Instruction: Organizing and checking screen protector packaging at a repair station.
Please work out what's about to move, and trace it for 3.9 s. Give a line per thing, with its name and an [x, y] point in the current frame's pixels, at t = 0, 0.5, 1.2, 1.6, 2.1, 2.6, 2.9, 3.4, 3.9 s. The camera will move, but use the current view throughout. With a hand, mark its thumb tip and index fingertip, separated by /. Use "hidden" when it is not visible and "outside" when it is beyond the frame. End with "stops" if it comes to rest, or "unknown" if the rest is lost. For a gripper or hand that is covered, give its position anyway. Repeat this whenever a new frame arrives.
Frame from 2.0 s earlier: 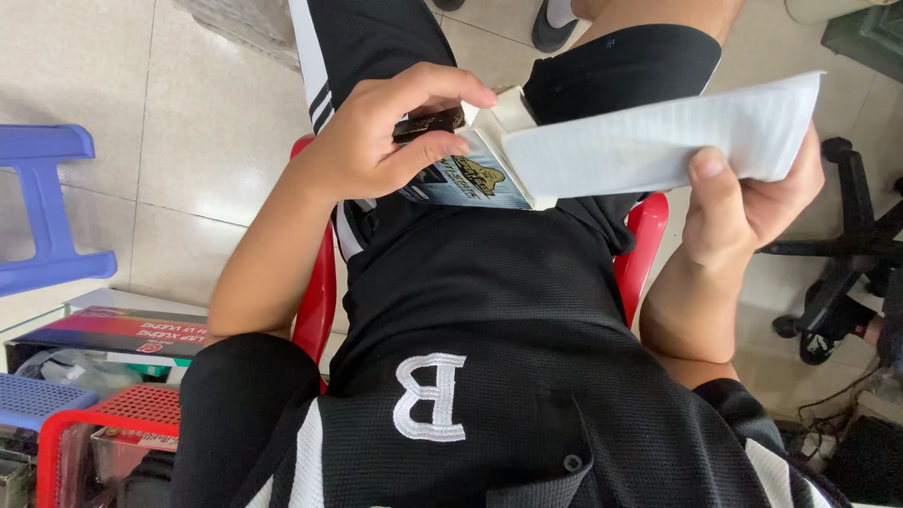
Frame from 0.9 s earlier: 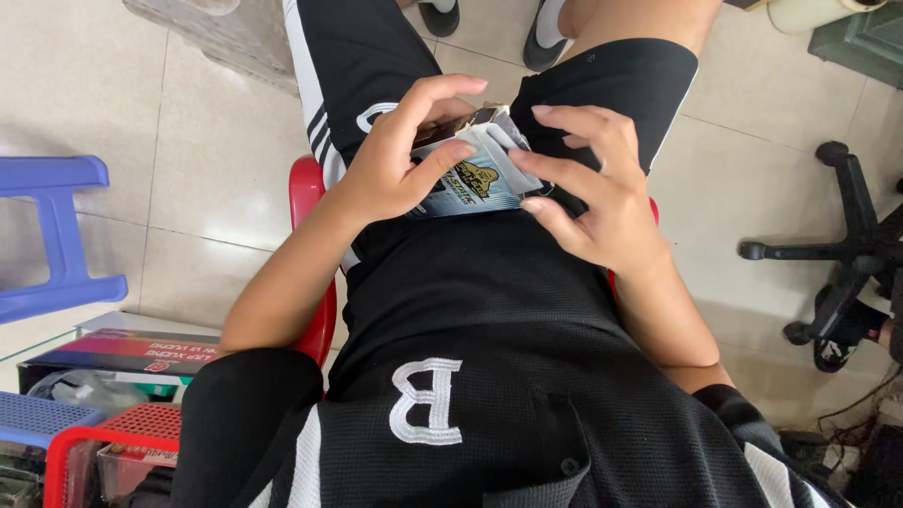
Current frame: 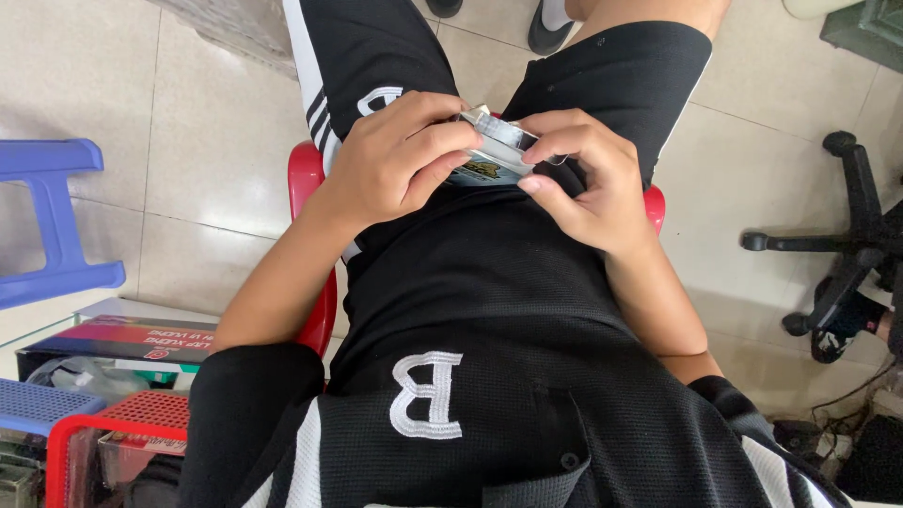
blue-silver anti-static screen protector box: [488, 152] [500, 158] [481, 146] [478, 145] [451, 208] [491, 167] [522, 106] outside outside
left hand: [472, 152]/[474, 133] [477, 175]/[477, 163] [490, 163]/[491, 153] [473, 153]/[481, 111] [445, 182]/[513, 157] [482, 125]/[545, 110] [493, 117]/[503, 55] outside outside
right hand: [519, 175]/[533, 154] [523, 178]/[548, 159] [520, 159]/[519, 150] [506, 174]/[501, 150] [477, 237]/[479, 138] [498, 161]/[503, 133] [540, 120]/[546, 86] outside/[542, 6] outside

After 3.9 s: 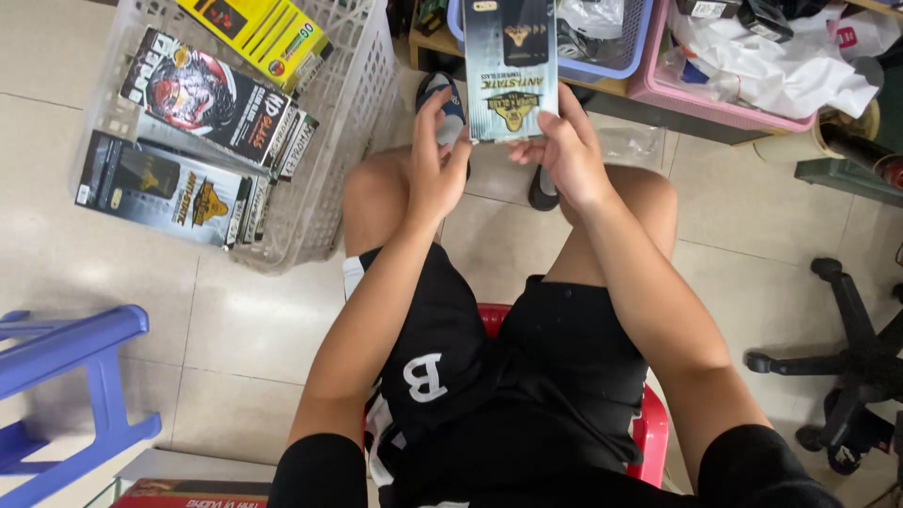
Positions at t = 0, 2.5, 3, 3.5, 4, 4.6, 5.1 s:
black HD Glass box: [209, 99] [209, 99] [209, 99] [234, 33] [278, 16] [468, 348] [481, 380]
left hand: [469, 133]/[446, 92] [459, 81]/[441, 36] [378, 47]/[378, 13] [195, 51]/outside [285, 156]/outside [449, 401]/[529, 359] [476, 457]/[542, 404]

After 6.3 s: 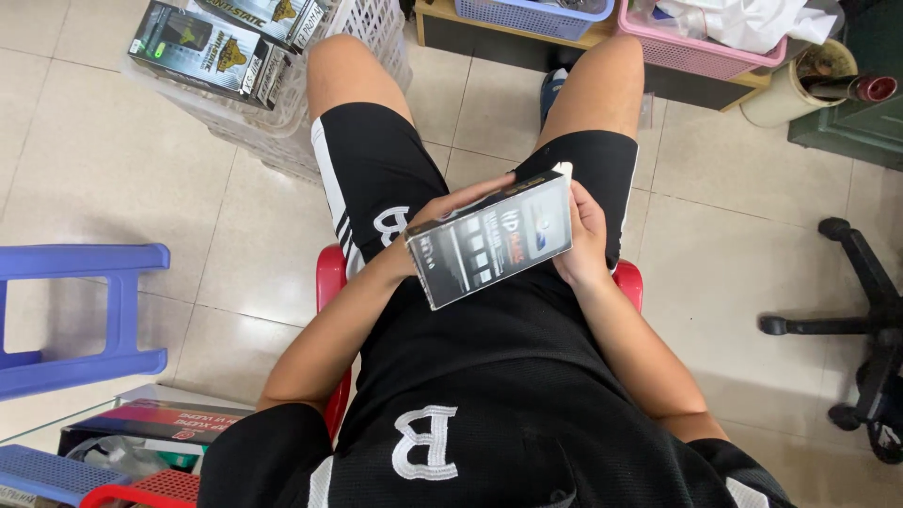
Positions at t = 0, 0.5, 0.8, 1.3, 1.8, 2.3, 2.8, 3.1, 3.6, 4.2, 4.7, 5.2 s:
black HD Glass box: [491, 238] [491, 251] [425, 266] [309, 182] [366, 194] [399, 201] [367, 212] stops
stack of white screen protector sleeves: hidden hidden [522, 265] [545, 232] [564, 230] [575, 226] [581, 246] stops
white screen protector sleeve: hidden hidden hidden hidden hidden [595, 249] [620, 245] [589, 229] [548, 206] [535, 231] stops
left hand: [486, 227]/[505, 188] [494, 323]/[477, 188] [427, 352]/[416, 193] [239, 243]/[261, 121] [335, 165]/[374, 147] [389, 177]/[344, 117] [463, 203]/[466, 155] [503, 239]/[508, 179] [505, 195]/[529, 163] [464, 207]/[466, 168] [525, 287]/[559, 212] [518, 285]/[557, 215]
right hand: [560, 192]/[544, 186] [591, 197]/[518, 197] [584, 242]/[500, 205] [579, 256]/[567, 228] [591, 254]/[604, 231] [622, 251]/[628, 221] [670, 235]/[679, 209] [652, 205]/[665, 175] [590, 204]/[606, 172] [570, 214]/[577, 182] [607, 225]/[616, 208] [584, 221]/[604, 206]

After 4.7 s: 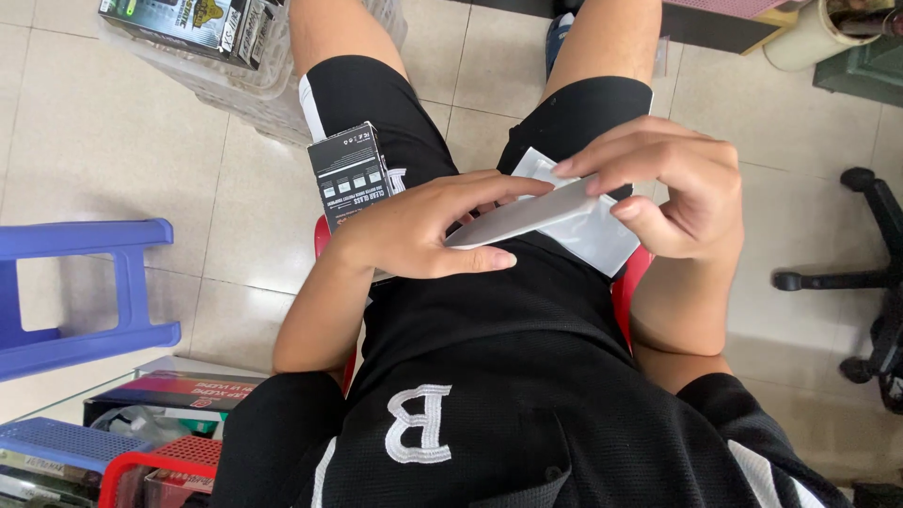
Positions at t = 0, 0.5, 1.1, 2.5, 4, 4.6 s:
white screen protector sleeve: [525, 214] [519, 215] [548, 201] [399, 1] [513, 92] [509, 110]
black Super Glass screen protector: hidden hidden [640, 151] [428, 130] [522, 187] [734, 91]
left hand: [510, 270]/[547, 187] [501, 269]/[544, 190] [512, 250]/[545, 219] [349, 96]/[462, 76] [478, 175]/[539, 194] [489, 163]/[496, 147]
right hand: [595, 202]/[606, 181] [571, 197]/[592, 180] [636, 157]/[652, 130] [449, 317]/[407, 253] [535, 164]/[582, 72] [809, 64]/outside

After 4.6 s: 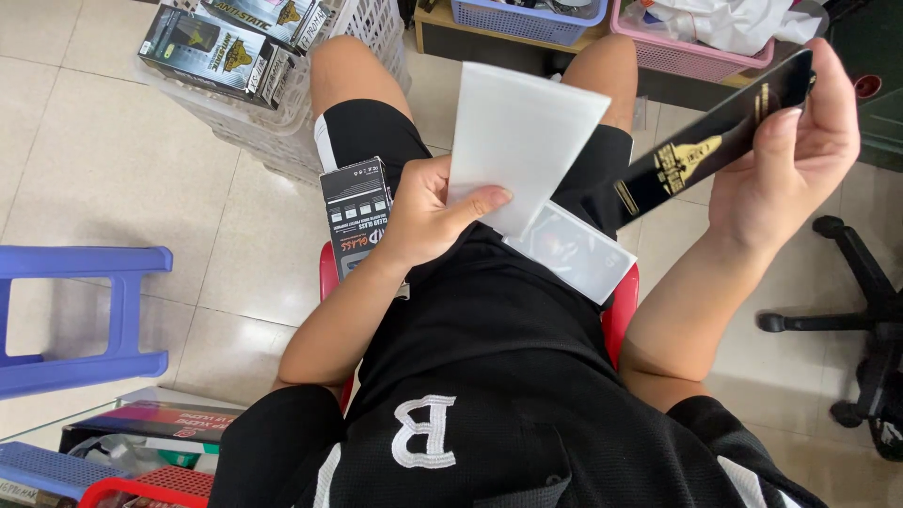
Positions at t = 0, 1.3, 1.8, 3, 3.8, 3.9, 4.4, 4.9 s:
black HD Glass box: [360, 222] [360, 222] [360, 222] [360, 222] [321, 275] [322, 270] [377, 139] [429, 234]
white screen protector sleeve: [519, 148] [550, 192] [558, 197] [546, 182] [590, 164] [589, 170] [493, 269] [474, 271]
black Super Glass screen protector: [713, 138] [738, 148] [667, 157] hidden hidden hidden hidden hidden
left hand: [501, 192]/[507, 180] [516, 220]/[516, 199] [526, 227]/[527, 208] [526, 211]/[528, 196] [320, 229]/[354, 222] [310, 219]/[329, 215] [357, 176]/[318, 158] [406, 252]/[395, 225]
right hand: [771, 117]/[799, 62] [840, 163]/[880, 135] [705, 154]/[770, 126] [560, 191]/[591, 160] [620, 170]/[666, 110] [614, 172]/[653, 115] [516, 259]/[510, 252] [494, 266]/[489, 258]

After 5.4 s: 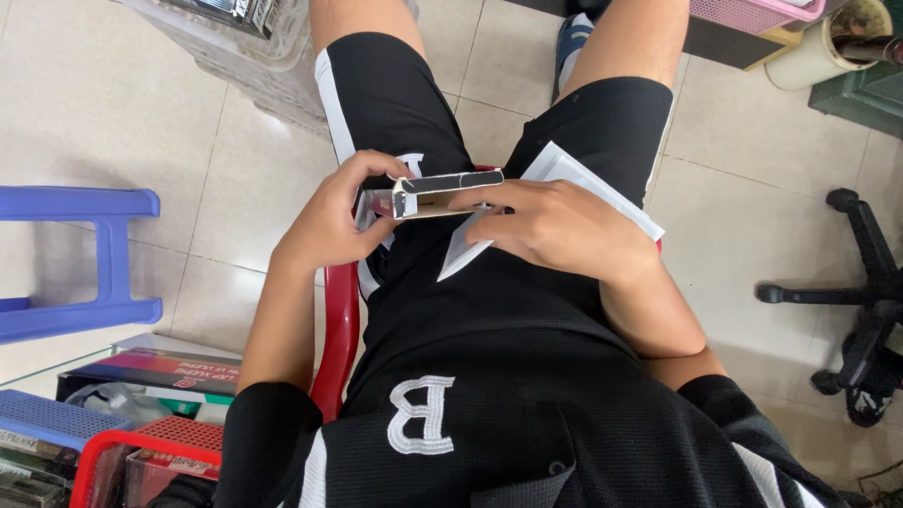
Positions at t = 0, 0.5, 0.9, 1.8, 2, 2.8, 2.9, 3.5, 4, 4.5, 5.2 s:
black HD Glass box: [427, 196] [442, 186] [450, 194] [479, 196] [479, 197] [483, 197] [481, 195] [414, 218] [416, 216] [366, 209] [366, 209]
white screen protector sleeve: [468, 246] [466, 238] [480, 240] [594, 214] [566, 212] [490, 205] hidden hidden hidden hidden hidden
white screen protector sleeve: hidden hidden hidden hidden hidden hidden hidden [590, 200] [639, 179] [594, 199] [554, 227]
left hand: [394, 217]/[395, 178] [438, 226]/[406, 199] [437, 222]/[419, 206] [458, 225]/[435, 198] [463, 224]/[435, 195] [465, 222]/[438, 189] [462, 219]/[428, 182] [436, 173]/[436, 157] [438, 184]/[433, 150] [556, 280]/[598, 191] [539, 269]/[575, 215]
right hand: [486, 238]/[483, 237] [490, 237]/[481, 234] [503, 236]/[495, 219] [650, 191]/[670, 195] [619, 183]/[649, 191] [541, 218]/[542, 162] [567, 218]/[577, 159] [597, 223]/[623, 172] [656, 189]/[675, 180] [583, 195]/[650, 153] [635, 191]/[649, 176]

